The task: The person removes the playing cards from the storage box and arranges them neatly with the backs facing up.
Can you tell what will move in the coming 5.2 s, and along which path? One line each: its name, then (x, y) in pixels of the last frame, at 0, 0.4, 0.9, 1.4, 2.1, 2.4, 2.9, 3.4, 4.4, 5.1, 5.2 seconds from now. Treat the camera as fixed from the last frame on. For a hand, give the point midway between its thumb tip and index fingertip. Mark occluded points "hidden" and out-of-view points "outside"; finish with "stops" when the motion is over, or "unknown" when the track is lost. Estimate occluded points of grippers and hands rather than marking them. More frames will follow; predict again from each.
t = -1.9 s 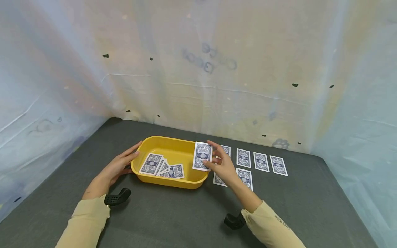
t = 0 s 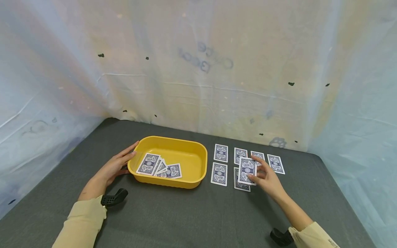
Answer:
blue-backed playing card: (247, 171) (254, 175) (260, 179) (263, 182) stops
right hand: (248, 167) (254, 171) (260, 174) (263, 180) (261, 184) (260, 184) (250, 175) (235, 168) (201, 159) (177, 158) (174, 159)

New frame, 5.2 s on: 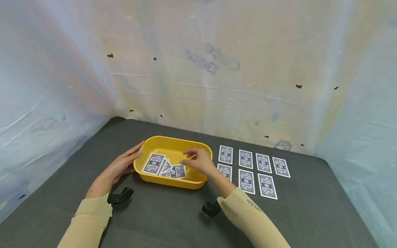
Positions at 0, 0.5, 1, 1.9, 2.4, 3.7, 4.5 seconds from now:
blue-backed playing card: (174, 172) (174, 172) (174, 173) (185, 165) (189, 160) (204, 158) (221, 165)
right hand: (179, 159) (170, 167) (173, 173) (185, 157) (189, 154) (206, 153) (222, 161)

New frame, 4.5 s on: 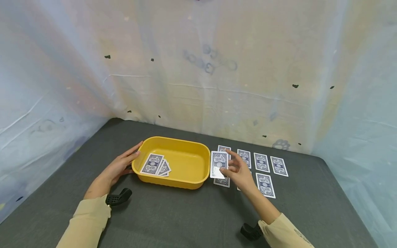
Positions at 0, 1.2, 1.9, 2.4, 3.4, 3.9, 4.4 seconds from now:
blue-backed playing card: (219, 165) (243, 174) (255, 177) (266, 182) (283, 186) (287, 188) (286, 189)
right hand: (220, 161) (245, 170) (258, 173) (268, 178) (286, 182) (291, 183) (289, 186)

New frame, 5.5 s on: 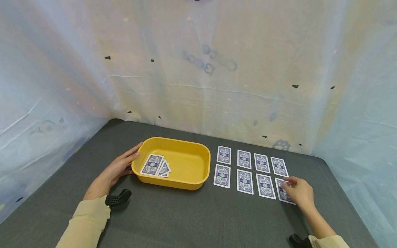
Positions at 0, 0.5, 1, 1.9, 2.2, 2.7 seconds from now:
right hand: (282, 184) (265, 173) (249, 161) (217, 149) (203, 148) (185, 147)

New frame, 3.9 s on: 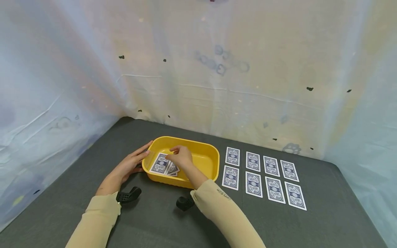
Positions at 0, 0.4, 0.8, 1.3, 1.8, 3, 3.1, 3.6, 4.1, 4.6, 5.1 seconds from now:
blue-backed playing card: (161, 163) (161, 163) (162, 163) (162, 161) (165, 157) (184, 160) (186, 162) (198, 167) (211, 177) (223, 189) (227, 197)
right hand: (164, 155) (163, 158) (161, 164) (162, 159) (164, 151) (184, 155) (187, 157) (199, 163) (213, 172) (223, 183) (228, 191)

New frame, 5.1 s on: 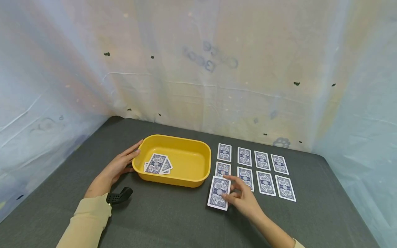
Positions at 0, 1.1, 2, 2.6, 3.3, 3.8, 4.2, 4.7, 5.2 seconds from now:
blue-backed playing card: (219, 193) (220, 202) (220, 201) stops
right hand: (220, 187) (220, 196) (220, 200) (207, 179) (185, 162) (169, 158) (161, 158) (155, 159) (155, 164)

